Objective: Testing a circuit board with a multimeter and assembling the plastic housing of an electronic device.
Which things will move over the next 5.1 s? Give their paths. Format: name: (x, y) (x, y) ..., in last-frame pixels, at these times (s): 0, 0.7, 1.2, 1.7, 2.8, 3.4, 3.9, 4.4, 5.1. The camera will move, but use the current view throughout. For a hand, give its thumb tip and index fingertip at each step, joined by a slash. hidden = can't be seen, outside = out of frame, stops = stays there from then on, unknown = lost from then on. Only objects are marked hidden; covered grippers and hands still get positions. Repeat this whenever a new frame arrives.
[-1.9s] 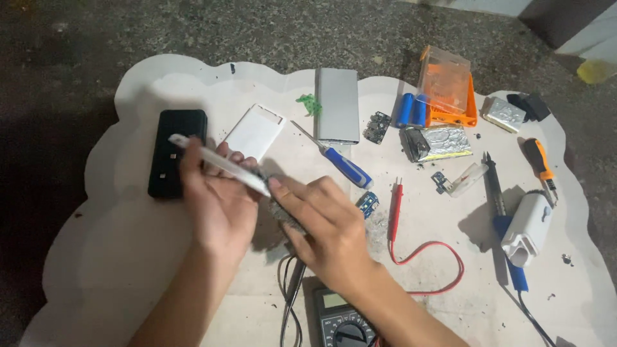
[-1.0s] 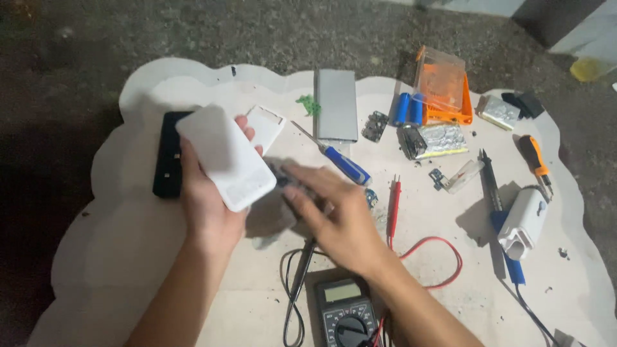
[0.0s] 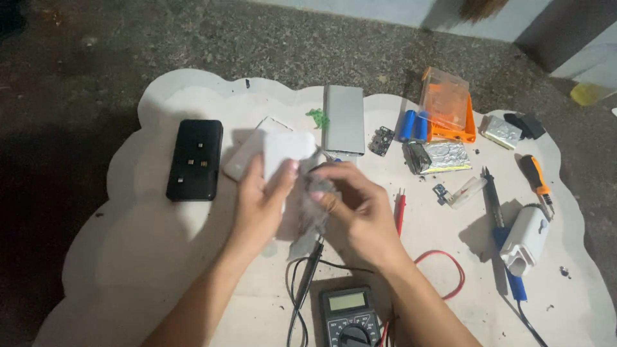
white plastic housing shell: (287, 175) (268, 172) (299, 178) (314, 189) (324, 185) (307, 196) (303, 203) (299, 201) (298, 197)
gray cleaning cloth: (312, 204) (297, 210) (306, 219) (327, 203) (348, 204) (347, 180) (320, 175) (308, 177) (307, 184)
left hand: (295, 167)/(289, 159) (272, 138)/(258, 140) (295, 174)/(285, 147) (310, 180)/(300, 148) (317, 200)/(323, 146) (302, 168)/(323, 161) (291, 172)/(298, 158) (276, 168)/(300, 154) (286, 170)/(313, 168)
right hand: (314, 197)/(315, 174) (292, 202)/(292, 189) (303, 196)/(306, 178) (350, 164)/(338, 171) (357, 155)/(344, 171) (349, 164)/(356, 143) (308, 198)/(299, 175) (297, 208)/(296, 171) (306, 199)/(295, 173)

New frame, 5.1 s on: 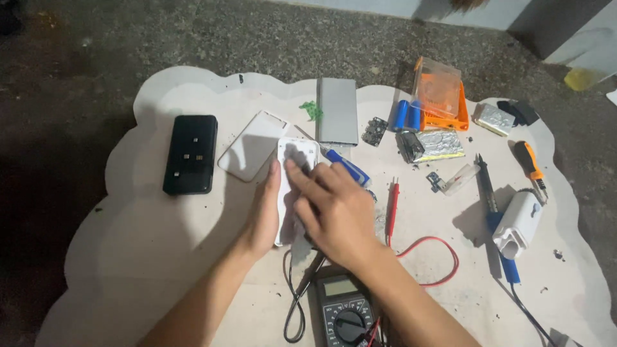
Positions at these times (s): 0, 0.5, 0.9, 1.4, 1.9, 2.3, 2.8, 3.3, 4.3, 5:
white plastic housing shell: (292, 192) (284, 185) (289, 191) (289, 187) (292, 191) (286, 185) (286, 187) (290, 191) (292, 190) (281, 182)
gray cleaning cloth: (300, 178) (296, 190) (296, 220) (292, 232) (304, 218) (289, 233) (302, 215) (297, 222) (297, 222) (287, 232)
left hand: (278, 165)/(307, 164) (275, 149)/(292, 142) (279, 147)/(289, 144) (280, 147)/(283, 146) (285, 148)/(284, 143) (279, 148)/(282, 145) (281, 150)/(289, 149) (282, 152)/(294, 155) (282, 156)/(303, 163) (266, 159)/(306, 176)
right hand: (299, 193)/(288, 168) (292, 209)/(283, 189) (298, 196)/(296, 167) (285, 212)/(273, 190) (310, 193)/(305, 165) (290, 211)/(273, 194) (303, 198)/(300, 169) (300, 197)/(299, 165) (302, 203)/(302, 168) (280, 217)/(273, 211)

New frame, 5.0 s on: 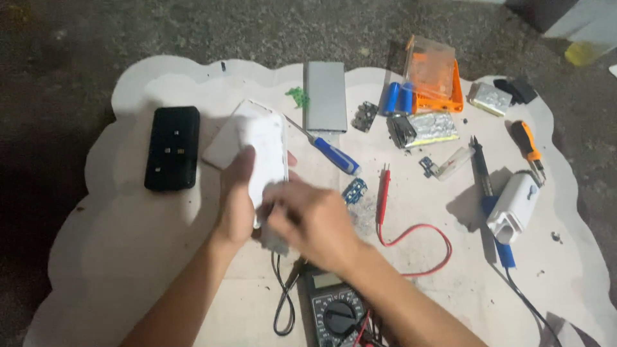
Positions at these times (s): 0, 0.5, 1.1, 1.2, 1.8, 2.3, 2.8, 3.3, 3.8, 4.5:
white plastic housing shell: (267, 171) (253, 159) (272, 172) (275, 172) (284, 177) (273, 166) (282, 167) (302, 179) (305, 185) (301, 185)
gray cleaning cloth: (274, 222) (258, 210) (402, 241) stops
white cleaning brush tool: (513, 206) (513, 206) (513, 206) (513, 206) (470, 177) (330, 160) (325, 192) (344, 154) (359, 150) (353, 176)
left hand: (249, 148)/(294, 164) (221, 141)/(280, 150) (246, 147)/(292, 137) (251, 149)/(295, 137) (259, 153)/(303, 142) (243, 138)/(292, 138) (257, 136)/(315, 156) (282, 157)/(318, 143) (291, 161)/(325, 169) (293, 164)/(327, 149)
right hand: (266, 207)/(259, 201) (268, 207)/(256, 196) (571, 179)/(554, 211) (548, 179)/(598, 184) (461, 180)/(461, 166) (338, 171)/(364, 127) (326, 195)/(320, 184) (340, 171)/(351, 143) (350, 155)/(366, 135) (341, 175)/(347, 179)

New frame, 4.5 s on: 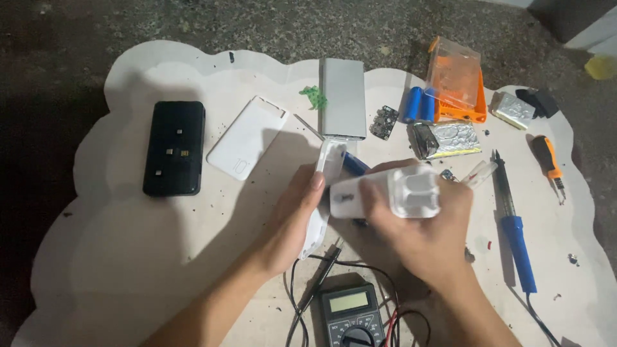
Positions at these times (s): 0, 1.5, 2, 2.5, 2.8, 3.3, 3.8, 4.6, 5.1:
white plastic housing shell: (321, 198) (301, 177) (312, 188) (314, 190) (315, 190) (319, 188) (317, 196) (312, 195) (313, 190)
white cleaning brush tool: (384, 194) (342, 225) (363, 209) (371, 181) (371, 183) (400, 184) (378, 174) (345, 181) (364, 183)
left hand: (317, 176)/(348, 157) (275, 161)/(285, 151) (297, 171)/(336, 178) (300, 167)/(314, 148) (305, 165)/(325, 150) (303, 165)/(320, 148) (302, 165)/(316, 148) (298, 159)/(332, 167) (283, 158)/(321, 148)
right hand: (366, 189)/(370, 193) (321, 223)/(318, 207) (343, 206)/(354, 184) (349, 191)/(365, 158) (342, 189)/(366, 156) (382, 169)/(387, 166) (358, 191)/(381, 142) (337, 211)/(332, 167) (358, 201)/(354, 158)

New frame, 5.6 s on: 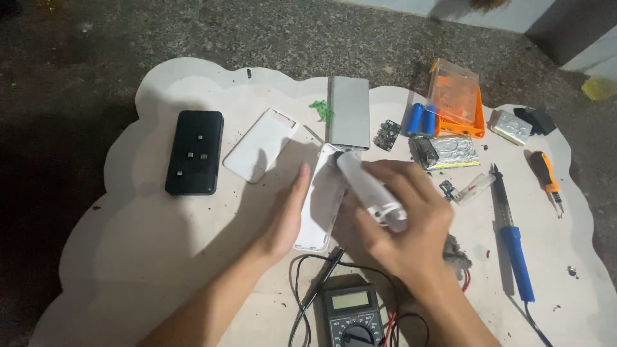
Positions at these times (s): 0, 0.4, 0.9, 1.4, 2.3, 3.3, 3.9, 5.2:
white plastic housing shell: (321, 199) (323, 195) (313, 182) (311, 181) (300, 171) (301, 175) (314, 202) (317, 193)
white cleaning brush tool: (371, 191) (383, 194) (368, 195) (343, 216) (328, 211) (329, 216) (352, 189) (376, 191)
left hand: (299, 169)/(310, 156) (310, 172)/(332, 158) (298, 165)/(321, 153) (287, 165)/(298, 155) (272, 151)/(331, 172) (292, 153)/(328, 154) (295, 173)/(300, 159) (308, 172)/(325, 153)
right hand: (362, 204)/(369, 167) (371, 199)/(393, 206) (358, 203)/(365, 181) (335, 225)/(320, 217) (319, 208)/(314, 210) (322, 212)/(319, 222) (336, 207)/(350, 173) (360, 191)/(376, 181)

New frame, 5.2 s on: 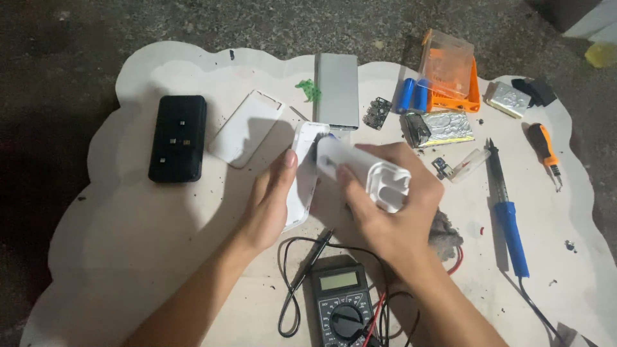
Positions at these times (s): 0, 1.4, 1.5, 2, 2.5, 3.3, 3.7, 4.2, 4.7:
white plastic housing shell: (303, 176) (298, 162) (290, 160) (282, 159) (310, 197) (307, 191) (299, 187) (300, 177) (311, 177)
white cleaning brush tool: (362, 172) (337, 199) (322, 212) (319, 209) (362, 163) (349, 171) (331, 179) (347, 169) (362, 174)
left hand: (290, 155)/(311, 135) (280, 162)/(314, 157) (264, 160)/(293, 135) (249, 154)/(301, 152) (282, 155)/(342, 158) (284, 157)/(323, 138) (277, 155)/(319, 149) (282, 152)/(307, 132) (302, 168)/(322, 176)
right hand: (345, 171)/(362, 161) (319, 203)/(328, 184) (303, 216)/(315, 208) (303, 215)/(298, 202) (356, 167)/(365, 142) (335, 180)/(342, 148) (323, 202)/(318, 161) (337, 185)/(346, 144) (345, 178)/(356, 147)

